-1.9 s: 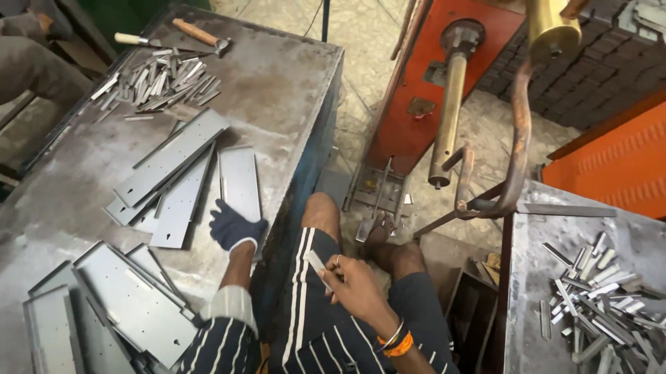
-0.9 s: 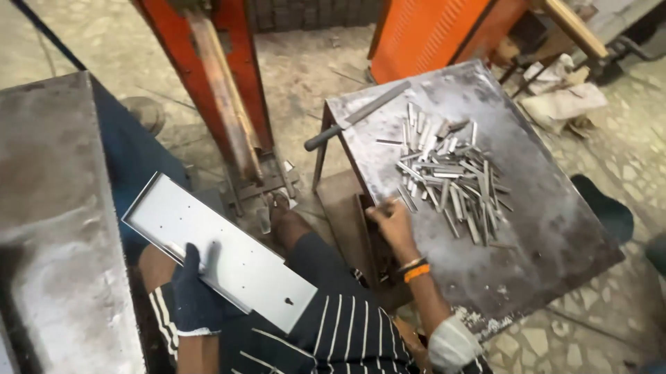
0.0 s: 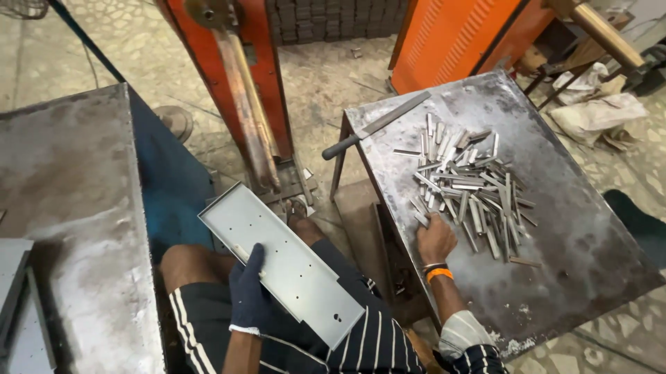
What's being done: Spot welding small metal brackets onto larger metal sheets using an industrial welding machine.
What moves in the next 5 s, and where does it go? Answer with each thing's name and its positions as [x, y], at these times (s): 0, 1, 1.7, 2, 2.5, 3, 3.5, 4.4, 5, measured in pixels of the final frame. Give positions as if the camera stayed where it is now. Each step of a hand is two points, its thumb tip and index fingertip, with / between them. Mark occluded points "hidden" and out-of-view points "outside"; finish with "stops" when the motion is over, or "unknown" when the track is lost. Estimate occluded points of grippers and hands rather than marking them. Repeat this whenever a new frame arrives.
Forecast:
grey perforated metal sheet: [281, 265] [284, 272] [289, 267] [283, 265] [288, 263] [288, 263] [282, 267] [265, 263] [275, 253]
small flat metal gauge strip: [421, 218] [427, 215] [429, 216] [421, 213] [416, 220] [418, 209] [293, 261] [291, 240] [302, 220]
small metal bracket: hidden hidden hidden hidden hidden hidden [268, 261] [275, 228] [285, 202]
left hand: [257, 249]/[265, 245] [262, 257]/[268, 249] [267, 254]/[273, 247] [266, 252]/[271, 245] [270, 255]/[277, 248] [269, 254]/[278, 248] [275, 265]/[281, 262] [254, 261]/[261, 250] [265, 242]/[262, 220]
right hand: [424, 227]/[428, 215] [429, 223]/[432, 212] [432, 223]/[433, 211] [428, 224]/[428, 209] [421, 227]/[419, 217] [409, 210]/[421, 207] [280, 274]/[288, 258] [284, 240]/[286, 224] [292, 218]/[293, 192]

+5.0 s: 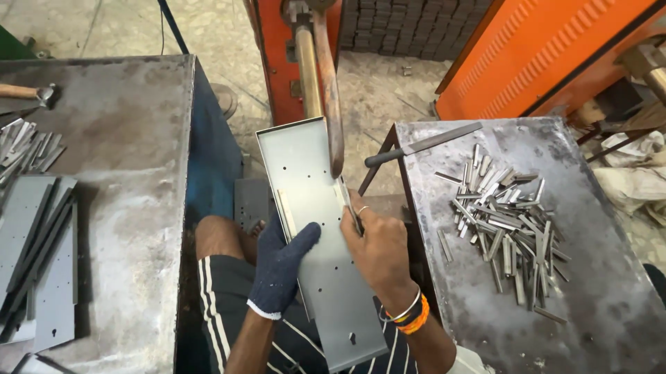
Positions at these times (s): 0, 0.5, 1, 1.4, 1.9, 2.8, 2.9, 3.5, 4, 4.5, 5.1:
grey perforated metal sheet: [321, 242] [320, 247] [320, 235] [307, 207] [311, 200] [230, 290] [200, 309] outside outside stops
grey perforated metal sheet: [19, 239] [19, 239] [19, 239] [19, 239] [19, 239] [19, 239] [19, 239] [19, 239] [19, 239] outside outside
grey perforated metal sheet: [56, 278] [56, 278] [56, 278] [56, 278] [56, 278] [56, 278] [56, 278] [56, 278] [56, 278] [56, 278] [117, 284]
small flat metal gauge strip: [354, 216] [351, 218] [354, 212] [348, 210] [349, 211] [249, 246] [221, 283] [196, 295] [173, 290] [170, 275] [158, 247]
small metal bracket: [340, 195] [340, 200] [342, 191] [337, 171] [338, 166] [233, 249] [191, 273] hidden hidden hidden hidden
left hand: [314, 229]/[311, 208] [312, 233]/[309, 214] [311, 214]/[308, 197] [300, 182]/[295, 163] [302, 178]/[298, 158] [210, 282]/[196, 266] [176, 303]/[165, 294] outside [59, 251]/[30, 247] [36, 235]/outside [115, 238]/[75, 250]
right hand: [345, 211]/[350, 187] [343, 215]/[347, 192] [344, 209]/[351, 184] [341, 210]/[342, 175] [340, 210]/[346, 182] [245, 265]/[263, 269] [222, 294]/[242, 296] [197, 302]/[220, 305] [173, 290]/[178, 296] [162, 266]/[166, 268] [154, 246]/[160, 251]

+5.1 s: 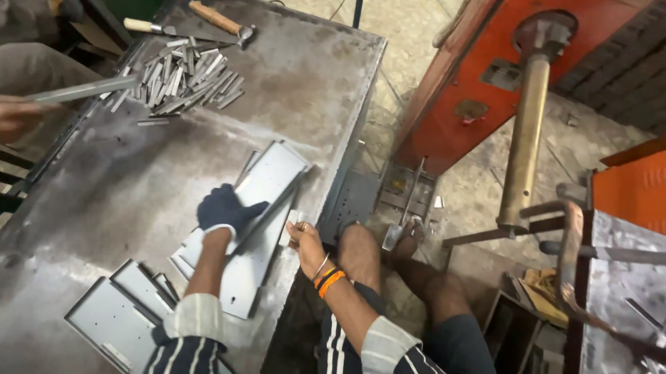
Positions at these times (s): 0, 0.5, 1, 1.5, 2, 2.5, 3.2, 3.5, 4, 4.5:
grey perforated metal sheet: [248, 203] [259, 212] [230, 206] [363, 294] outside outside [494, 366] [493, 364] outside outside
grey perforated metal sheet: [255, 255] [270, 261] stops
small flat metal gauge strip: [290, 226] [296, 226] [292, 227] [433, 278] outside outside outside outside outside outside
small metal bracket: hidden hidden hidden hidden hidden hidden outside [520, 371] [566, 364] [631, 358]
left hand: [267, 207]/[229, 199] [249, 197]/[243, 201] [204, 191]/[198, 191] [341, 252]/[352, 250] [501, 337]/[497, 326] [494, 338]/[488, 324] [485, 346]/[482, 335] [482, 351]/[475, 339] [505, 371]/[503, 355] outside/[554, 350]
right hand: [288, 225]/[290, 231] [293, 222]/[297, 227] [288, 226]/[293, 228] [436, 289]/[423, 278] outside outside outside/[555, 372] outside/[528, 370] outside/[578, 373] outside/[642, 356]

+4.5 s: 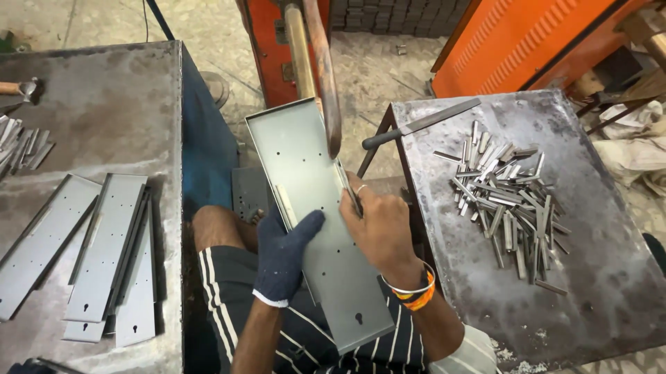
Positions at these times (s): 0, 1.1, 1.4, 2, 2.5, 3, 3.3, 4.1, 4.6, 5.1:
grey perforated metal sheet: [318, 224] [319, 215] [301, 188] [298, 175] [301, 185] [141, 311] outside outside outside hidden
grey perforated metal sheet: [106, 247] [106, 247] [106, 247] [106, 247] [106, 247] [106, 247] [106, 247] [116, 245] [73, 245] [160, 227]
small flat metal gauge strip: [352, 195] [356, 184] [351, 191] [351, 187] [360, 199] [251, 282] [191, 327] [220, 290] [237, 272] [330, 223]
small metal bracket: [339, 178] [341, 171] [324, 151] [323, 136] [326, 147] [133, 313] outside outside hidden hidden
left hand: [317, 216]/[314, 203] [319, 198]/[318, 185] [304, 174]/[299, 158] [304, 159]/[303, 150] [304, 175]/[306, 161] [197, 274]/[184, 265] outside [145, 248]/[65, 239] [128, 255]/[30, 263] [206, 237]/[198, 218]
right hand: [343, 194]/[349, 173] [350, 182]/[357, 167] [347, 196]/[348, 164] [343, 191]/[350, 180] [347, 197]/[345, 171] [232, 270]/[253, 273] [193, 338]/[219, 333] [226, 296]/[240, 296] [244, 279]/[253, 281] [334, 230]/[333, 227]

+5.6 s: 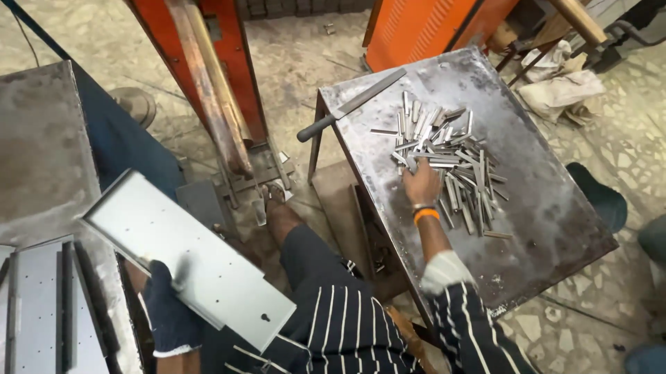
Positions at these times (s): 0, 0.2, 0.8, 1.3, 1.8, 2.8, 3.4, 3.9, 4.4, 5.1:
grey perforated metal sheet: [187, 260] [212, 264] [255, 259] [254, 259] [235, 273] [222, 250] [210, 240] [196, 197] [200, 225] outside
small flat metal gauge strip: [411, 164] [403, 163] [273, 258] [279, 245] [285, 231] [283, 201] [282, 201] [280, 195] [288, 216] [159, 359]
small metal bracket: hidden hidden [247, 245] [241, 251] [260, 224] [259, 195] [254, 187] [236, 146] [254, 177] [112, 329]
left hand: [157, 264]/[170, 259] [183, 261]/[188, 253] [252, 251]/[256, 246] [258, 252]/[261, 247] [248, 254]/[252, 244] [246, 226]/[239, 206] [236, 210]/[227, 187] [221, 174]/[211, 148] [226, 196]/[211, 165] [108, 368]/[73, 369]
right hand: [403, 169]/[416, 159] [401, 170]/[410, 166] [271, 260]/[274, 250] [259, 254]/[251, 238] [278, 235]/[280, 216] [274, 202]/[295, 215] [270, 207]/[272, 175] [275, 198]/[269, 162] [282, 221]/[280, 191] [163, 350]/[185, 342]

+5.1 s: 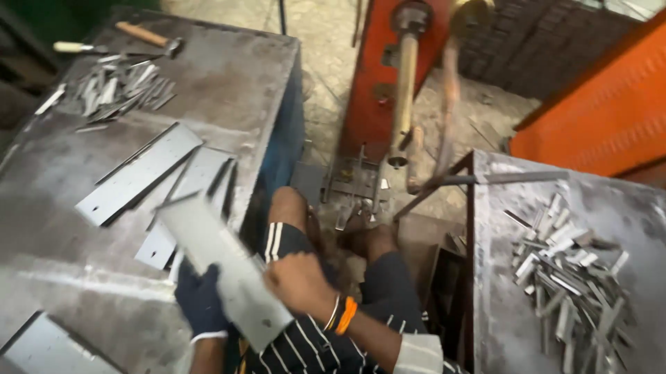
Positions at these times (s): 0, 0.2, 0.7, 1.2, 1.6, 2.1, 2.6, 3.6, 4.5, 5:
grey perforated metal sheet: [224, 272] [123, 335] [17, 370] [17, 370] hidden hidden hidden hidden hidden hidden
grey perforated metal sheet: [185, 206] [185, 206] [185, 206] [179, 216] [212, 172] [306, 184] [351, 233] [393, 254] [407, 250] [416, 242]
small flat metal gauge strip: [267, 284] [225, 297] [245, 271] [282, 263] [356, 236] [503, 266] [516, 253] hidden [435, 236] [441, 217]
small metal bracket: [235, 241] [140, 300] [64, 363] hidden hidden hidden hidden hidden hidden hidden
small metal bracket: hidden hidden hidden hidden hidden hidden hidden [392, 241] [426, 216] [433, 203]
left hand: [216, 267]/[194, 252] [125, 335]/[104, 327] [173, 257]/[134, 241] [203, 218]/[152, 200] [238, 201]/[212, 174] [291, 195]/[301, 182] [317, 210]/[321, 209] [381, 252]/[379, 244] [391, 241]/[393, 232] [403, 226]/[398, 206]
right hand: [265, 280]/[279, 285] [229, 310]/[247, 314] [246, 277]/[260, 288] [283, 267]/[292, 281] [358, 240]/[356, 253] [494, 267]/[492, 270] [511, 259]/[516, 262] [399, 250]/[402, 243] [430, 236]/[439, 213] [434, 216]/[440, 229]

